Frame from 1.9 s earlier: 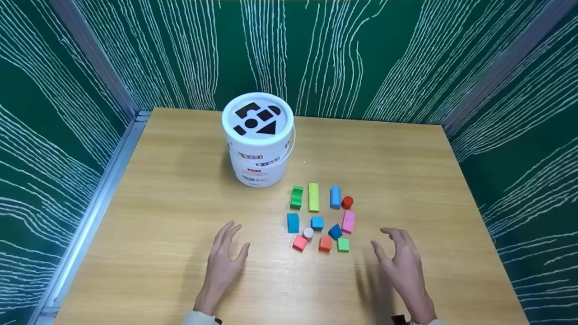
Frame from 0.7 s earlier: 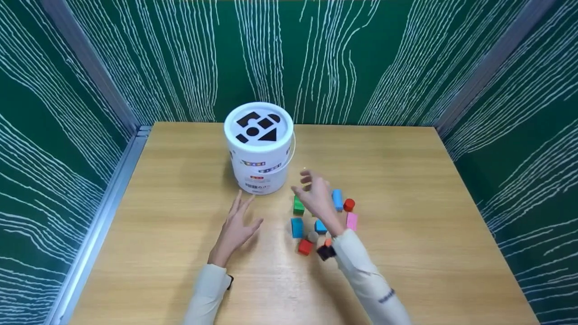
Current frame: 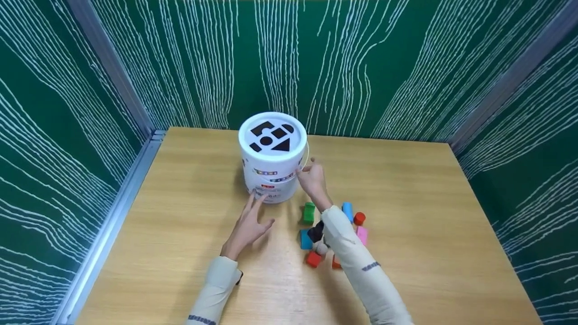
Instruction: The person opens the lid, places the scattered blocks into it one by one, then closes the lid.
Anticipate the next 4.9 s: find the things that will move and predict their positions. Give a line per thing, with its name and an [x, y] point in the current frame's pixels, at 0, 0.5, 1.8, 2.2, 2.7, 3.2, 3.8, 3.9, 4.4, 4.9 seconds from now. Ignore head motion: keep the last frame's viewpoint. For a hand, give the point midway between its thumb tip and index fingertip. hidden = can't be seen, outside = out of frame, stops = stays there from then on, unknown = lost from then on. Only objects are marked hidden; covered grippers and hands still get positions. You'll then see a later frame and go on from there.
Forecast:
white toy bucket: [273, 162] [272, 163] [269, 164] [267, 197] [256, 245] [253, 259] [246, 248] [246, 246] stops
white shape-sorter lid: [272, 136] [272, 136] [267, 145] [265, 178] [254, 229] [252, 246] [245, 239] stops
left hand: [281, 204] [279, 199] [268, 186] [263, 219] [256, 265] [253, 276] [246, 270] [245, 269] [245, 268] [235, 261]
right hand: [316, 161] [314, 128] [277, 104] [273, 140] [258, 197] [250, 217] [248, 208] [256, 206] [297, 209] [297, 228]

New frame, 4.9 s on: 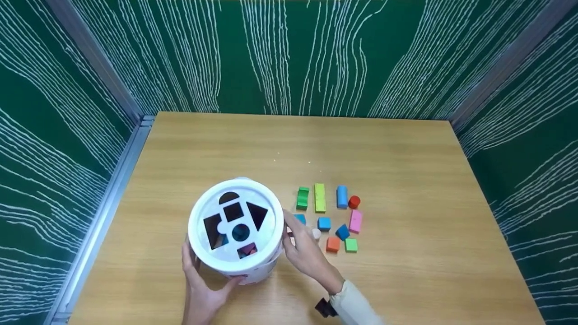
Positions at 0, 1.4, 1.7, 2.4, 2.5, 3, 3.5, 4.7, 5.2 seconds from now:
white shape-sorter lid: [236, 225] [226, 225] [226, 226] [251, 200] [267, 192] [334, 179] [404, 194] [388, 191] [389, 191]
right hand: [288, 216] [275, 239] [275, 241] [307, 225] [317, 221] [390, 201] [456, 212] [423, 211] [422, 212]

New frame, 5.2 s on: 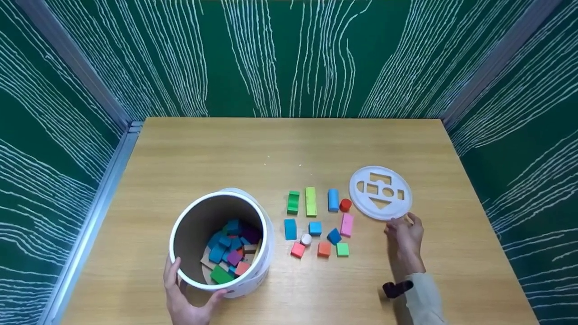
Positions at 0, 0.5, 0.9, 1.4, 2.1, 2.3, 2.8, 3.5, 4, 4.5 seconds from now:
right hand: [415, 213] [398, 222] [389, 227] [381, 238] [356, 249] [351, 251] [350, 251] [354, 250] [358, 253] [360, 254]

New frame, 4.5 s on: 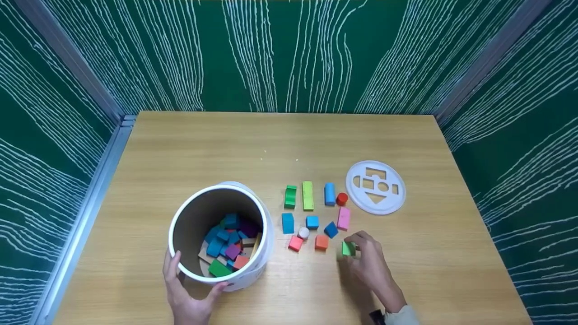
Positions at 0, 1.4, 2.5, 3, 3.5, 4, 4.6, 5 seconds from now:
light green cube block: [349, 248] [299, 236] [246, 232] [239, 235] [235, 235] [235, 240] [239, 232] [239, 232]
right hand: [357, 247] [306, 238] [252, 233] [246, 237] [245, 236] [243, 240] [240, 238] [247, 232]

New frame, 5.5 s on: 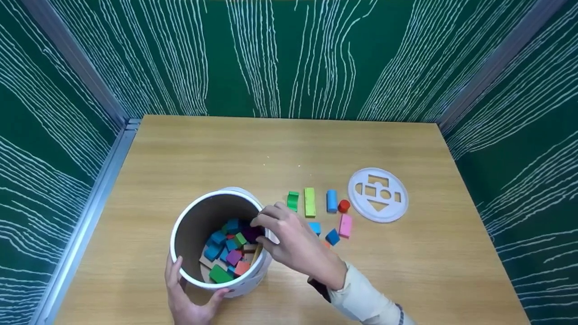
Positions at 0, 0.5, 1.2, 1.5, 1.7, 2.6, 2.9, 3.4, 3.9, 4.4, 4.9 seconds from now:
orange cube block: [328, 245] [328, 245] [328, 245] [323, 248] [323, 249] [325, 251] [325, 252] [325, 251] [328, 245] [327, 240] [320, 233]
right hand: [264, 232] [288, 226] [332, 246] [334, 249] [332, 250] [335, 253] [335, 254] [334, 252] [335, 246] [336, 242] [327, 234]

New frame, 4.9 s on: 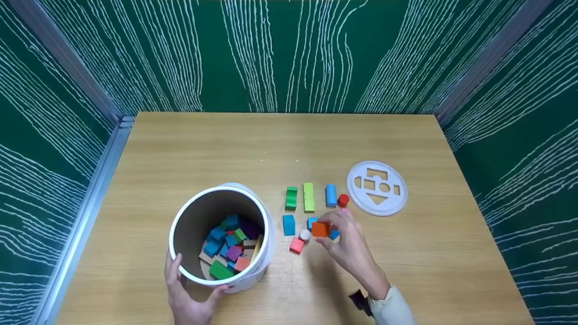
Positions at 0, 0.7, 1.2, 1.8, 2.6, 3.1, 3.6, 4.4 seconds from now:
orange cube block: [321, 229] [310, 224] [298, 220] [273, 221] [255, 223] [243, 231] [235, 236] [233, 237]
right hand: [327, 229] [315, 225] [305, 222] [279, 221] [263, 223] [251, 230] [246, 237] [242, 238]

